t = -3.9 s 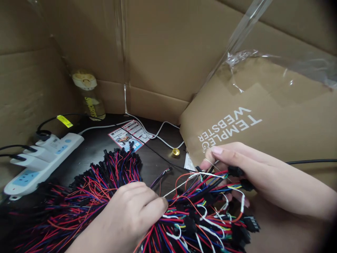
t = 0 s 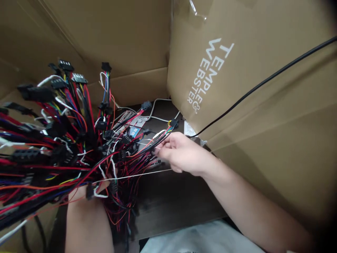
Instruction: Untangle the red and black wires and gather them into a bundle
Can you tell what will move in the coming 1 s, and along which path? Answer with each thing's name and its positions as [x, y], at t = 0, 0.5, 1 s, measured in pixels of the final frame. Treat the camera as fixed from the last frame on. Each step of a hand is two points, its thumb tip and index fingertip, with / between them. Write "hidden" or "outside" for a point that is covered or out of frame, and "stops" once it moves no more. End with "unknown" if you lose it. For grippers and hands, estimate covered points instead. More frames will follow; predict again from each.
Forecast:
bundle of multicolored wires with black connectors: [79, 151] [60, 153] hidden
right hand: [153, 154]/[156, 153] [127, 167]/[129, 158] [123, 168]/[137, 156]

